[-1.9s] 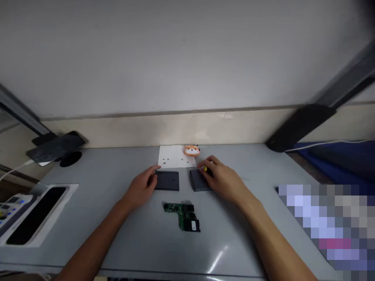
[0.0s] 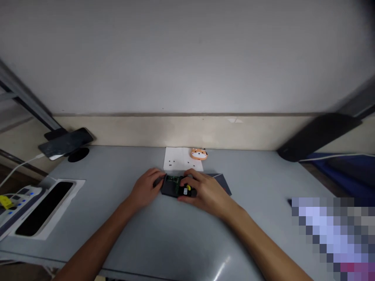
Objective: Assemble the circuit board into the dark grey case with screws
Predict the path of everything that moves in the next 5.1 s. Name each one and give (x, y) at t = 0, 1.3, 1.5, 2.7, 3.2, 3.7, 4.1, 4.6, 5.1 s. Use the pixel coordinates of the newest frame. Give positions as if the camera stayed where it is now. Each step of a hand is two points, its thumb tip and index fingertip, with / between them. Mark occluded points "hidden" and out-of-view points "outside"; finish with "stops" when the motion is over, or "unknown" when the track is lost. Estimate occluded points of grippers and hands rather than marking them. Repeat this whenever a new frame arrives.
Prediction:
green circuit board: (181, 185) (180, 187) (183, 191) (186, 193) (186, 189) stops
dark grey case base: (173, 187) (176, 191) (178, 192) (181, 195) (182, 190) stops
black and yellow screwdriver: (190, 188) (192, 190) (227, 173) (221, 163) (225, 164) (226, 166) (219, 171) (213, 172) (212, 174)
small black screw: (194, 165) (194, 165) (194, 165) (194, 165) (198, 163) (196, 166) (188, 179) (182, 182) (182, 184)
left hand: (162, 180)/(167, 177) (166, 183)/(169, 184) (164, 179)/(169, 170) (187, 203)/(194, 186) (187, 196)/(192, 180) (187, 197)/(191, 181) (184, 188)/(187, 175) (180, 182)/(182, 184) (181, 184)/(182, 185)
right hand: (180, 196)/(181, 187) (184, 198)/(180, 181) (217, 165)/(208, 163) (231, 149)/(221, 159) (238, 150)/(226, 160) (241, 152)/(228, 162) (232, 154)/(222, 167) (227, 155)/(218, 169) (225, 156)/(216, 170)

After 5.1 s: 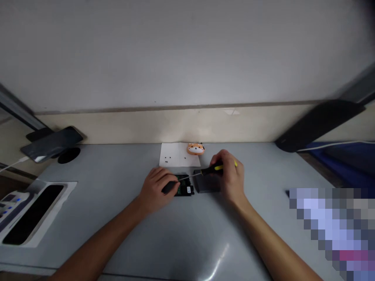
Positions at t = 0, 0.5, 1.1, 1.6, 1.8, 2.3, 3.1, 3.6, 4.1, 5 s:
black and yellow screwdriver: (209, 170) (207, 172) (205, 167) (201, 170) (201, 170) (202, 170) (201, 171) (200, 171) (199, 172) (196, 165)
left hand: (177, 181)/(178, 183) (176, 181)/(177, 183) (177, 185)/(179, 186) (183, 194)/(187, 174) (182, 193)/(187, 177) (182, 193)/(187, 177) (182, 192)/(187, 177) (182, 192)/(187, 178) (182, 193)/(184, 182) (183, 192)/(185, 186)
right hand: (222, 151)/(213, 166) (221, 152)/(212, 168) (212, 155)/(208, 155) (201, 162)/(201, 162) (201, 161)/(201, 162) (204, 160)/(204, 161) (205, 161)/(205, 162) (201, 162)/(201, 163) (198, 163)/(199, 164) (196, 151)/(190, 158)

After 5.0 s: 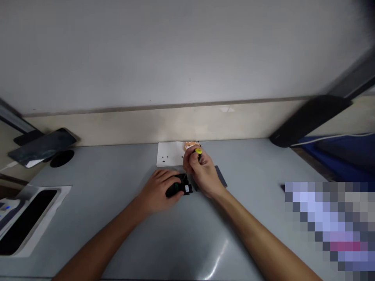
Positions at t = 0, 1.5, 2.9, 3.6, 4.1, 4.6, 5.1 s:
black and yellow screwdriver: (194, 162) (196, 165) (196, 163) (194, 165) (192, 162) (200, 153) (205, 149)
right hand: (193, 149)/(187, 156) (196, 150)/(195, 155) (200, 149)/(200, 154) (197, 151)/(199, 155) (193, 152)/(191, 146) (208, 141)/(207, 145) (214, 139)/(213, 143)

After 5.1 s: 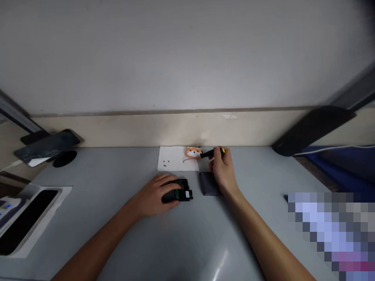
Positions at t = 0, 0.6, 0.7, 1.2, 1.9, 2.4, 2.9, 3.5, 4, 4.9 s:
black and yellow screwdriver: (206, 155) (203, 157) (200, 159) (195, 161) (195, 162) (190, 166) (190, 167) (186, 169) (184, 173) (179, 170)
small black screw: (183, 162) (176, 168) (172, 171) (168, 174) (170, 176) (170, 181) (172, 181) (171, 183) (170, 188) (169, 189)
left hand: (178, 200)/(184, 189) (171, 181)/(171, 177) (170, 180)/(170, 176) (166, 175)/(169, 175) (167, 178)/(170, 177) (160, 176)/(168, 175) (161, 179)/(170, 182) (163, 181)/(172, 183) stops
right hand: (216, 145)/(214, 150) (214, 146)/(211, 152) (210, 148)/(207, 152) (205, 150)/(202, 154) (205, 150)/(201, 152) (196, 158)/(195, 155) (194, 159)/(193, 157) (189, 162)/(188, 161) (186, 164)/(184, 160) (175, 157)/(182, 160)

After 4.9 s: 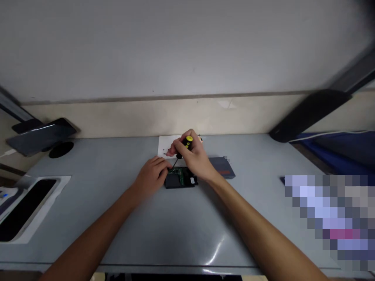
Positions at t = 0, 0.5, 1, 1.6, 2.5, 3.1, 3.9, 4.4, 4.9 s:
dark grey case cover: (221, 168) (221, 168) (221, 168) (221, 168) (221, 168) (221, 168) (221, 168) (221, 168) (210, 166)
black and yellow screwdriver: (181, 153) (181, 154) (183, 153) (185, 154) (183, 151) (185, 151) (186, 152) (184, 153) (208, 154)
left hand: (166, 167)/(173, 170) (166, 167)/(172, 171) (167, 168)/(174, 169) (166, 167)/(173, 169) (166, 167)/(173, 169) (166, 167)/(173, 170) (166, 168)/(173, 170) (166, 169)/(173, 170) (171, 190)/(174, 165)
right hand: (177, 140)/(184, 143) (181, 139)/(183, 143) (187, 137)/(184, 146) (185, 138)/(189, 145) (193, 135)/(177, 139) (194, 134)/(182, 139) (187, 138)/(191, 143) (183, 141)/(183, 147) (202, 158)/(193, 150)

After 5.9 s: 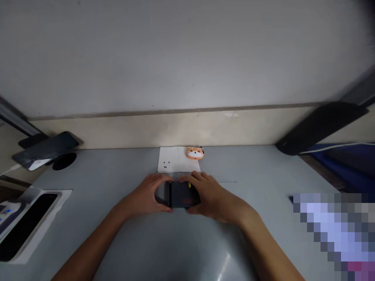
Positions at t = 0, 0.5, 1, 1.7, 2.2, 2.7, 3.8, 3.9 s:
dark grey case base: (165, 194) (161, 193) (161, 193) (172, 194) (181, 194) (181, 194) stops
dark grey case cover: (186, 194) (180, 192) (178, 192) (183, 192) (180, 187) (180, 185) stops
black and yellow screwdriver: (193, 184) (190, 183) (189, 184) (207, 160) (191, 162) (192, 161) (197, 170) (197, 170)
small black screw: (169, 162) (169, 162) (169, 162) (169, 162) (169, 162) (169, 162) (168, 184) (168, 185)
left hand: (170, 213)/(175, 183) (171, 213)/(175, 180) (172, 208)/(176, 179) (173, 207)/(175, 185) (169, 189)/(173, 188) (171, 194)/(170, 185) (169, 189)/(169, 185) (168, 190)/(168, 186)
right hand: (192, 211)/(179, 187) (187, 208)/(175, 183) (183, 206)/(174, 185) (221, 147)/(209, 158) (199, 154)/(192, 158) (201, 153)/(193, 159) (210, 153)/(201, 164) (209, 154)/(202, 165)

